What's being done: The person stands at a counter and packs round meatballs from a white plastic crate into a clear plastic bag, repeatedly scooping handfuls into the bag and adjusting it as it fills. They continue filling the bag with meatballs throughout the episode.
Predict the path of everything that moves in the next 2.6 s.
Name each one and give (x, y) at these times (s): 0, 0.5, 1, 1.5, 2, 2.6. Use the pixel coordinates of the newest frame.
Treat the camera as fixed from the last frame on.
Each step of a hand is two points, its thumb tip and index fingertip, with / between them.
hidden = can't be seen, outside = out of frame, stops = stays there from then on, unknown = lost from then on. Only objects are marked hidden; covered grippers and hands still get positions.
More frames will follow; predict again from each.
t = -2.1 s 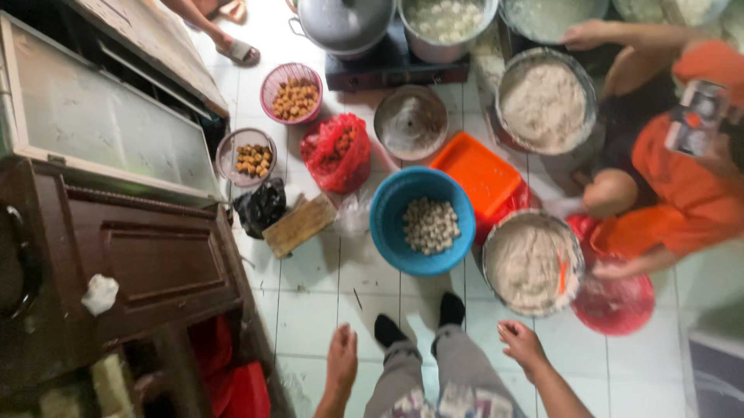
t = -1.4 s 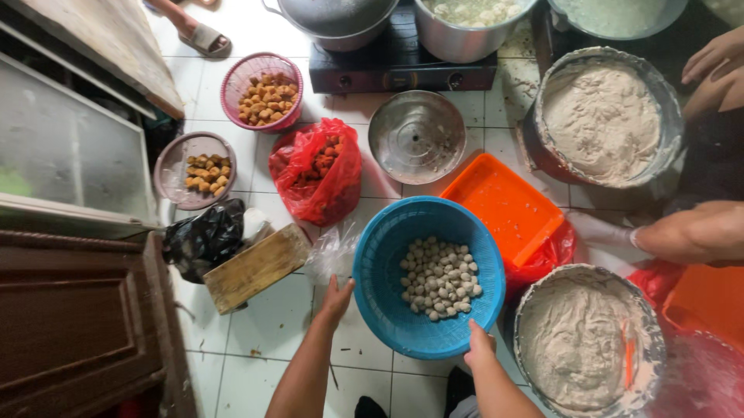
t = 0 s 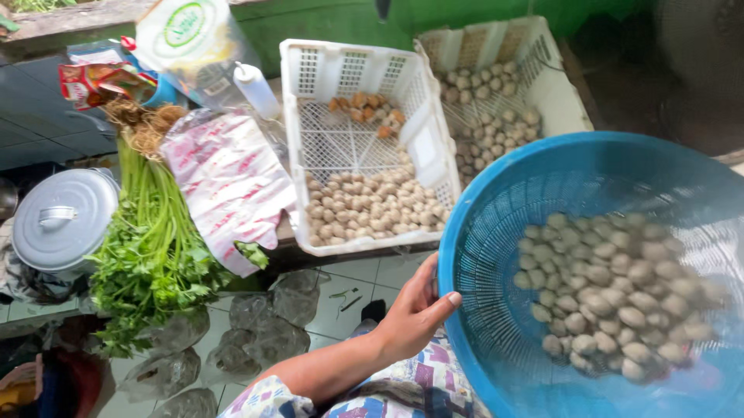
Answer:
blue plastic colander: (610, 290) (462, 104) (407, 75) (386, 76) (635, 217) outside
batch of round grey meatballs: (610, 296) (419, 150) (380, 128) (355, 166) stops
left hand: (456, 292)/(455, 253) (390, 207)/(393, 187) (408, 196)/(409, 185) (428, 182)/(434, 165) (493, 267)/(467, 232) (508, 341)/(507, 342)
right hand: (679, 302)/(703, 296) (545, 27)/outside outside (363, 72)/(351, 8) unknown

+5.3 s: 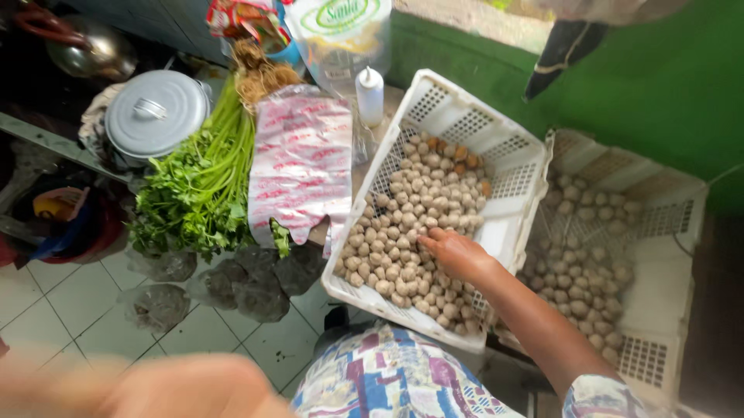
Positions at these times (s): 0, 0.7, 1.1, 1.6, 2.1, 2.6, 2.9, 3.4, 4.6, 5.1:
clear plastic bag: (302, 163) (302, 163) (302, 163) (302, 163) (314, 162) (302, 163) (313, 171) (297, 161) outside (265, 318)
left hand: outside (360, 249)/(351, 225) (316, 206)/(304, 185) (311, 169)/(308, 164) (314, 169)/(315, 166) (333, 213)/(328, 192) (331, 197)/(331, 197) (307, 181)/(310, 185) outside (239, 335)/(247, 316)
right hand: (450, 257)/(423, 239) (452, 212)/(436, 196) (453, 300)/(458, 283) (467, 298)/(474, 290) (461, 302)/(467, 293) (423, 264)/(429, 258) (397, 276)/(402, 269) (304, 194)/(321, 175) (315, 197)/(333, 171) (293, 317)/(306, 299)

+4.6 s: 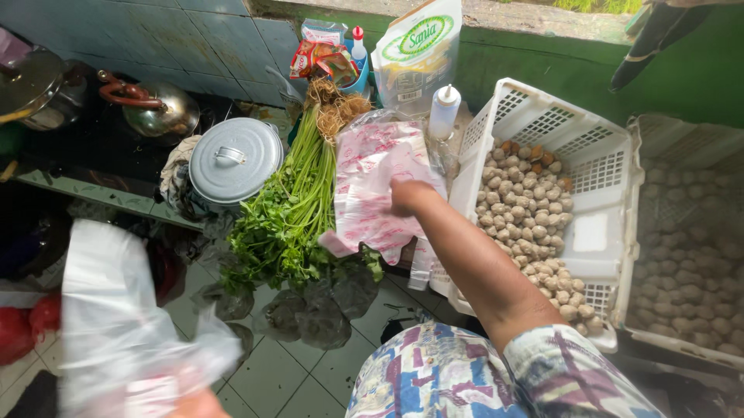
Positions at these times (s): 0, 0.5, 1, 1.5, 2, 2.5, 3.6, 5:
clear plastic bag: (134, 331) (380, 337) (466, 326) (459, 369) (468, 380) (392, 345) (473, 249) (446, 195)
left hand: (105, 394)/(101, 363) (353, 359)/(352, 339) (416, 344)/(413, 312) (372, 353)/(371, 353) (409, 368)/(415, 343) (398, 369)/(382, 358) (458, 353)/(460, 322) (393, 215)/(407, 216)
right hand: (386, 213)/(396, 187) (422, 333)/(426, 313) (488, 317)/(486, 307) (531, 317)/(522, 322) (484, 350)/(485, 349) (524, 301)/(513, 286) (468, 230)/(457, 207) (483, 196)/(479, 191)

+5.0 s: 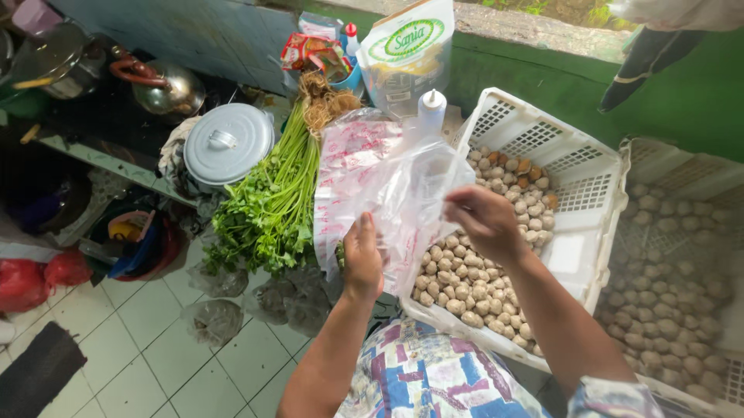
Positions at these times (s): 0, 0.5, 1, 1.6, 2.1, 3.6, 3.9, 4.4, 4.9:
clear plastic bag: (407, 203) (382, 207) (400, 228) (404, 219) (561, 201) (517, 238) (514, 235) (513, 234) (506, 233)
left hand: (362, 215)/(377, 218) (364, 228)/(383, 220) (344, 222)/(366, 210) (376, 223)/(383, 209) (471, 183)/(477, 168) (484, 212)/(498, 217) (483, 213)/(499, 220) (474, 214)/(492, 216) (470, 216)/(488, 218)
right hand: (451, 208)/(449, 201) (416, 248)/(428, 216) (455, 234)/(453, 227) (451, 213)/(454, 217) (652, 214)/(659, 219) (484, 313)/(484, 307) (487, 322)/(485, 308) (505, 314)/(496, 308) (521, 266)/(526, 266)

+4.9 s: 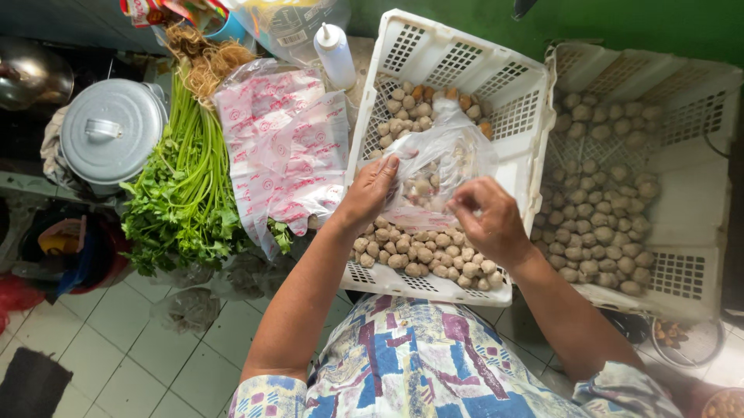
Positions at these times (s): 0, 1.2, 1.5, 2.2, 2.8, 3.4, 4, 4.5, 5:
left hand: (395, 161)/(416, 159) (413, 156)/(438, 158) (404, 154)/(429, 151) (402, 179)/(402, 154) (395, 176)/(400, 158) (399, 184)/(405, 169) stops
right hand: (453, 205)/(458, 203) (470, 256)/(468, 236) (459, 210)/(455, 196) (461, 246)/(455, 239) (468, 265)/(463, 253) (477, 241)/(467, 227) (447, 219)/(449, 215) (436, 250)/(429, 245) (446, 242)/(438, 233)

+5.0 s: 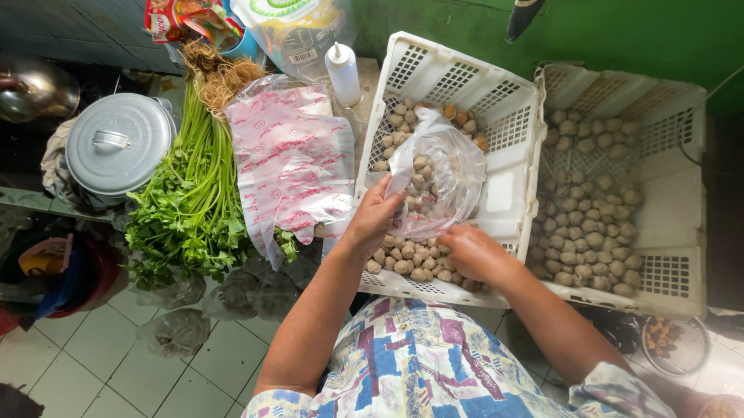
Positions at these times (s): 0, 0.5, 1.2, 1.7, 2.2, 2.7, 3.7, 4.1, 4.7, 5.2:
right hand: (447, 249)/(440, 241) (453, 232)/(448, 220) (449, 246)/(443, 232) (414, 266)/(406, 256) (429, 276)/(421, 268) (477, 265)/(473, 253) (484, 275)/(485, 275) (461, 237)/(449, 210) (465, 267)/(458, 259) (432, 199)/(433, 185)

